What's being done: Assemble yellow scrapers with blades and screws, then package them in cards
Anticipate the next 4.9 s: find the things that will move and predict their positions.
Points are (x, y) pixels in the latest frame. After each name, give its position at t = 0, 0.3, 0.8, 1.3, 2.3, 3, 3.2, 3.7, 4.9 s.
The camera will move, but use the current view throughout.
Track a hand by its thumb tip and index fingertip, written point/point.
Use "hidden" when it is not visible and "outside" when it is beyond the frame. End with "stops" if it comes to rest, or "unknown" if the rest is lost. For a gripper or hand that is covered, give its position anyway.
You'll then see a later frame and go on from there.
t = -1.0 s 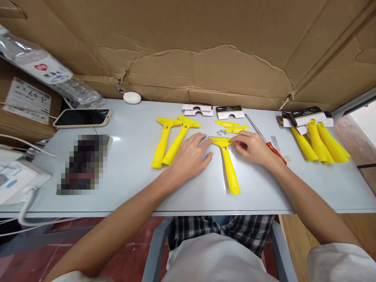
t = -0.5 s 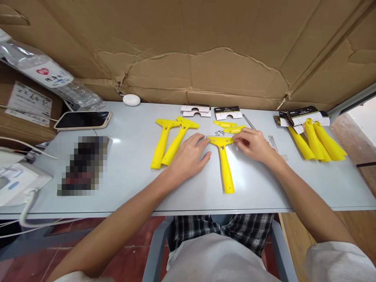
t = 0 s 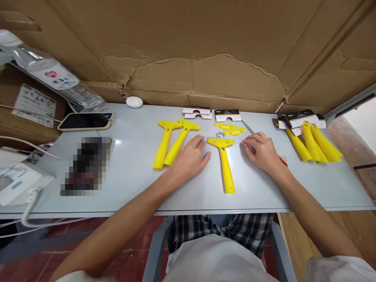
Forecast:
yellow scraper: (225, 163) (225, 163) (224, 162) (218, 164) (200, 153) (202, 152) (204, 155) (209, 164) (212, 168)
left hand: (208, 151)/(206, 143) (209, 152)/(207, 142) (217, 149)/(214, 140) (223, 156)/(226, 146) (213, 140)/(215, 128) (209, 140)/(209, 129) (213, 144)/(213, 133) (222, 153)/(222, 143) (228, 156)/(225, 148)
right hand: (246, 145)/(240, 144) (244, 148)/(239, 143) (243, 148)/(239, 143) (242, 150)/(239, 146) (239, 139)/(234, 140) (230, 133)/(227, 136) (237, 131)/(233, 133) (232, 142)/(230, 144) (228, 146)/(230, 150)

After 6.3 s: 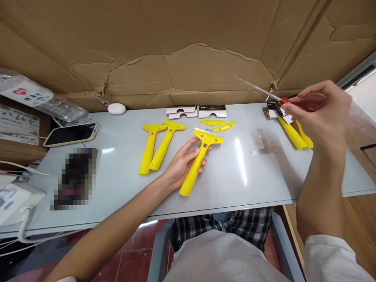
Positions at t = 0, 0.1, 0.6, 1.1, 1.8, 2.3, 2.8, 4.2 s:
red-handled screwdriver: (279, 99) (281, 100) (255, 131) (255, 131) (254, 131) (254, 122) (247, 109) (238, 104)
right hand: (280, 109)/(298, 99) (282, 110)/(300, 101) (261, 135)/(270, 119) (262, 136)/(271, 121) (263, 136)/(271, 124) (253, 122)/(270, 122) (258, 114)/(262, 103) (244, 111)/(247, 87)

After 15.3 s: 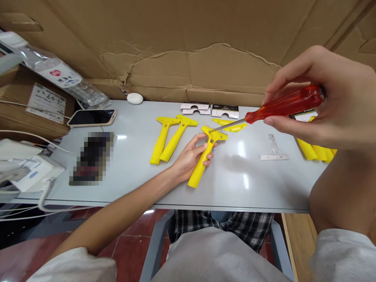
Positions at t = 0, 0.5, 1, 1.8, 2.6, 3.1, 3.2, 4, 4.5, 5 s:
right hand: (267, 119)/(270, 95) (265, 115)/(268, 92) (264, 113)/(272, 94) (261, 118)/(269, 101) (268, 119)/(258, 101) (262, 120)/(262, 94) (265, 121)/(259, 93) (268, 117)/(256, 93) (268, 121)/(259, 96) (265, 120)/(259, 99)

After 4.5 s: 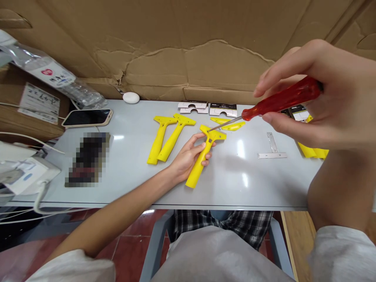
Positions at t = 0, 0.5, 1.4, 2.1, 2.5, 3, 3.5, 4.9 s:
right hand: (265, 118)/(255, 92) (262, 118)/(255, 96) (262, 114)/(255, 100) (261, 112)/(259, 97) (262, 112)/(261, 95) (262, 113)/(263, 95) (260, 115)/(249, 80) (263, 116)/(258, 84)

